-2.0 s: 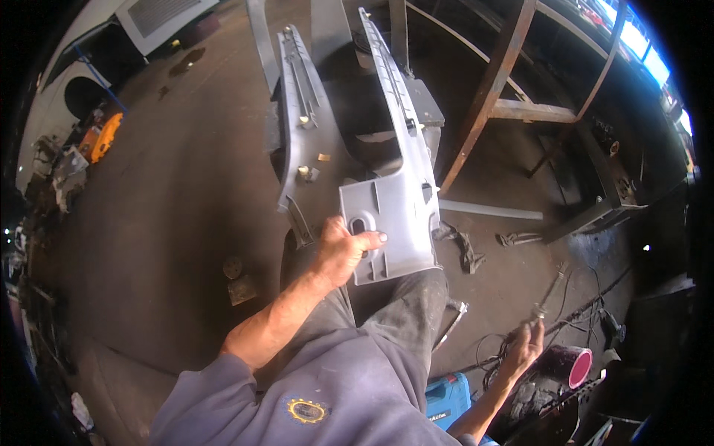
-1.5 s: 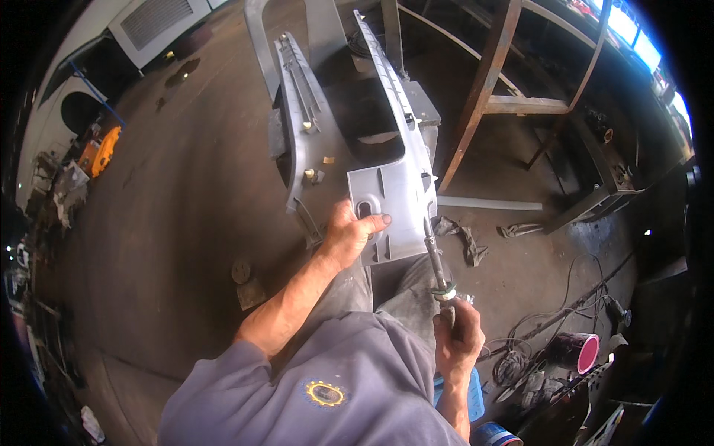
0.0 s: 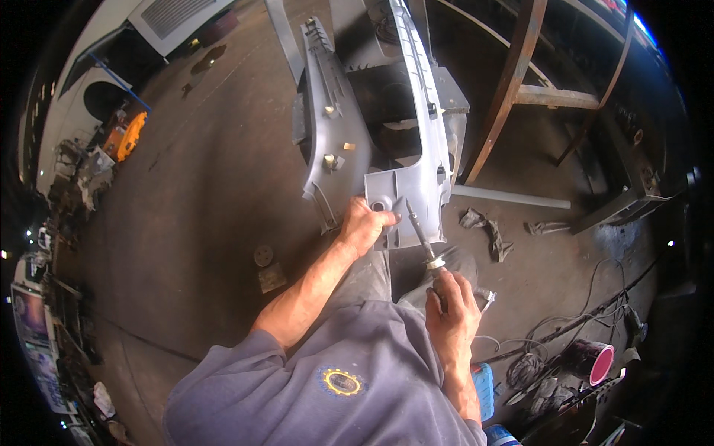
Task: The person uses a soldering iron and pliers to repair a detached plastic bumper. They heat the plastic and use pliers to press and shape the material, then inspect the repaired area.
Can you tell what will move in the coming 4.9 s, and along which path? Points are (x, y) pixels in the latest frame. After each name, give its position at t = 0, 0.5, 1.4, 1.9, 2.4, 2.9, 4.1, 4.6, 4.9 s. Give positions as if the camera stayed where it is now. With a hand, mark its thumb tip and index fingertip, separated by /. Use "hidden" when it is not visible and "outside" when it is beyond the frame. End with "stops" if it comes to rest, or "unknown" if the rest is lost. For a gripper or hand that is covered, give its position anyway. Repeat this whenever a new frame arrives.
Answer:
wide silver-gray plastic trim panel with oval slot: (427, 176) (427, 177) (419, 168) (417, 168) (426, 156) (431, 162) stops
soldering iron with green collar: (435, 263) (452, 263) (538, 285) (539, 283) (551, 300) (515, 293) (481, 279) (476, 271) (484, 266)
left hand: (396, 218)/(396, 211) (397, 215)/(392, 213) (382, 214)/(381, 200) (383, 214)/(383, 200) (381, 202)/(386, 198) (433, 310)/(436, 304) (469, 293)/(471, 294) (476, 286)/(472, 280) (486, 284)/(482, 279)
right hand: (435, 295)/(442, 275) (447, 291)/(460, 271) (521, 306)/(540, 290) (523, 302)/(542, 287) (535, 315)/(547, 309) (503, 317)/(519, 311) (535, 291)/(540, 283) (534, 241)/(538, 233) (534, 244)/(537, 243)

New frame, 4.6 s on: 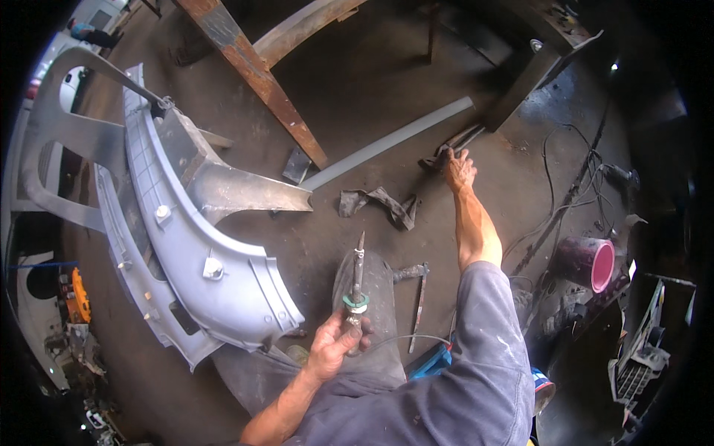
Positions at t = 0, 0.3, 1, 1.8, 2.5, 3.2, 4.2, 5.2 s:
soldering iron with green collar: (356, 302) (365, 289) (443, 309) (420, 355) (418, 354) (421, 360) (404, 411) (395, 417)
long rusty tongue-and-groove pliers: (450, 148) (448, 154) (508, 334) (534, 370) outside (408, 444) outside outside
left hand: (358, 329)/(361, 308) (371, 316)/(373, 302) (453, 340)/(448, 320) (410, 377)/(418, 356) (405, 374)/(418, 351) (409, 376)/(423, 360) (381, 415)/(401, 411) (373, 418)/(383, 416)
right hand: (450, 164)/(450, 152) (452, 168)/(455, 163) (530, 317)/(511, 305) (569, 381)/(559, 343) outside/(478, 442) (405, 435)/(415, 414) outside/(398, 407) outside/(406, 423)

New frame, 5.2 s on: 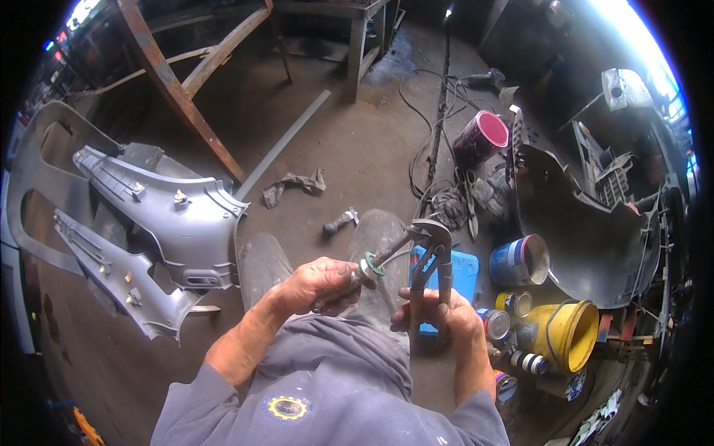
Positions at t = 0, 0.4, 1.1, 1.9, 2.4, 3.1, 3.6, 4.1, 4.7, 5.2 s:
soldering iron with green collar: (371, 265) (368, 266) (367, 263) (366, 272) (369, 273) (375, 272) (332, 217) (340, 216) (349, 224) (348, 226)
long rusty tongue-and-groove pliers: (431, 273) (432, 274) (426, 271) (425, 281) (425, 280) (425, 279) (418, 267) (414, 239) (416, 208) (420, 211)
left hand: (347, 265)/(369, 286) (342, 266)/(368, 290) (342, 265)/(367, 284) (355, 274)/(366, 291) (359, 274)/(366, 294) (364, 273)/(372, 295) (327, 233)/(340, 227) (341, 233)/(342, 215) (350, 242)/(352, 227) (346, 245)/(354, 232)
right hand: (449, 311)/(402, 295) (447, 309)/(404, 304) (431, 300)/(398, 314) (430, 305)/(400, 320) (429, 303)/(400, 320) (427, 301)/(397, 318) (427, 289)/(399, 273) (408, 273)/(409, 247) (407, 246)/(418, 212) (417, 243)/(423, 209)

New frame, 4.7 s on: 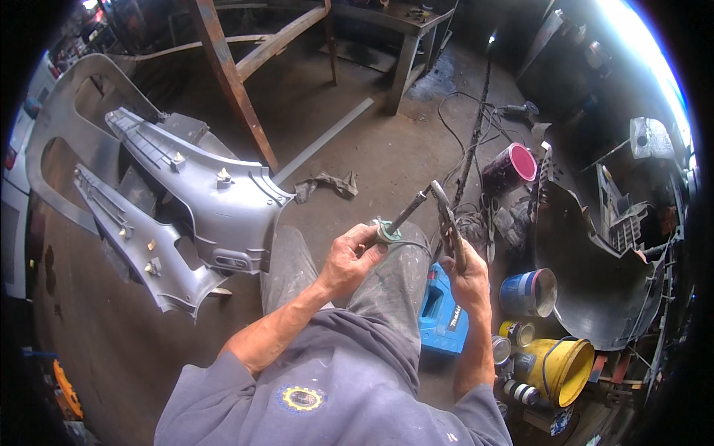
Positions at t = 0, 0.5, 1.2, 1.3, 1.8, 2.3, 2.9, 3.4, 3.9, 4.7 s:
soldering iron with green collar: (387, 231) (386, 232) (386, 229) (387, 226) (381, 217) (375, 213) (380, 224) (374, 211) (378, 208) (387, 229)
long rusty tongue-and-groove pliers: (450, 226) (453, 229) (459, 235) (454, 245) (434, 260) (403, 276) (396, 276) (403, 276) (419, 264) (418, 289)
left hand: (386, 248)/(389, 234) (382, 250)/(390, 239) (383, 248)/(387, 234) (383, 243)/(387, 229) (378, 232)/(384, 216) (376, 227)/(381, 208) (383, 238)/(389, 221) (360, 214)/(381, 209) (368, 213)/(383, 214) (379, 235)/(389, 211)
right hand: (436, 260)/(450, 230) (445, 258)/(456, 228) (444, 268)/(454, 244) (442, 276)/(447, 252) (429, 289)/(427, 265) (430, 302)/(383, 284) (425, 303)/(376, 282) (420, 308)/(389, 281) (407, 291)/(406, 269) (436, 325)/(402, 298)

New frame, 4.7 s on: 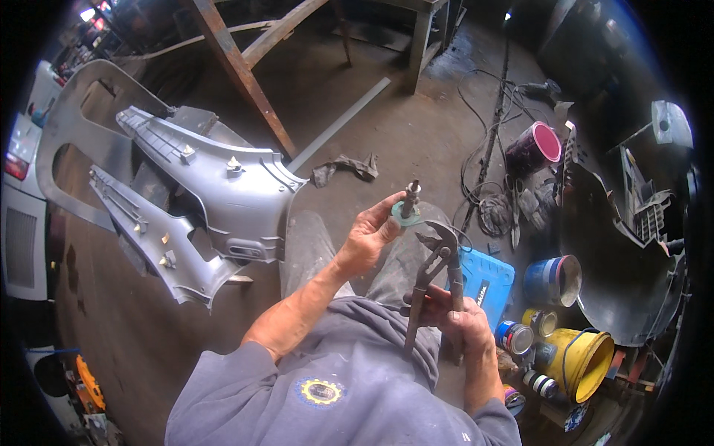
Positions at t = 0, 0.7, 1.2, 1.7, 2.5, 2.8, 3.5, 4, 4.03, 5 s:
soldering iron with green collar: (406, 213) (403, 223) (399, 224) (398, 227) (403, 196) (410, 194) (418, 199) (425, 203) (426, 203) (423, 220)
long rusty tongue-and-groove pliers: (438, 277) (436, 283) (433, 288) (434, 289) (441, 274) (446, 261) (465, 248) (473, 244) (474, 244) (463, 261)
left hand: (397, 220)/(408, 194) (384, 220)/(411, 205) (382, 228)/(398, 207) (384, 231)/(400, 211) (394, 198)/(412, 187) (405, 203)/(414, 191) (412, 209)/(421, 192) (419, 216)/(424, 197) (420, 216)/(426, 198) (415, 226)/(426, 208)
right hand: (456, 316)/(422, 286) (458, 321)/(412, 299) (450, 319)/(412, 305) (444, 318)/(415, 309) (451, 310)/(415, 287) (441, 308)/(434, 273) (475, 275)/(477, 236) (486, 268)/(487, 232) (486, 269)/(487, 232) (464, 281)/(476, 250)

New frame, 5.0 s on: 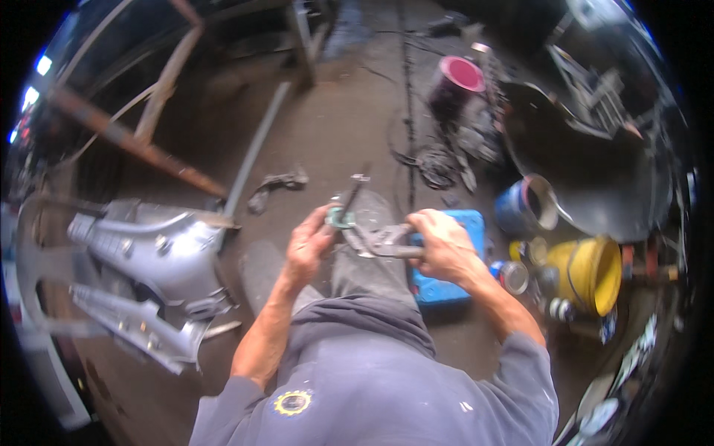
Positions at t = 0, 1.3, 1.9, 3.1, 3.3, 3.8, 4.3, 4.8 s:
wide silver-gray plastic trim panel with oval slot: (165, 256) (165, 256) (165, 256) (178, 237) (175, 242) (176, 280) (180, 283) (177, 277)
soldering iron with green collar: (340, 217) (284, 214) (264, 213) (303, 191) (279, 205) (281, 256) (272, 287) (267, 292)
long rusty tongue-and-groove pliers: (396, 242) (383, 220) (361, 171) (297, 227) stops
left hand: (333, 229)/(341, 204) (277, 232)/(284, 217) (272, 218)/(276, 207) (241, 290)/(248, 280) (226, 285)/(226, 278) (222, 334)/(211, 330) (228, 339)/(207, 327) (223, 333)/(212, 323)
right hand: (416, 256)/(413, 222) (393, 227)/(386, 212) (338, 153)/(335, 141) (314, 220)/(312, 201) (291, 225)/(284, 214) (290, 268)/(280, 253) (286, 294)/(276, 280) (281, 297)/(270, 283)

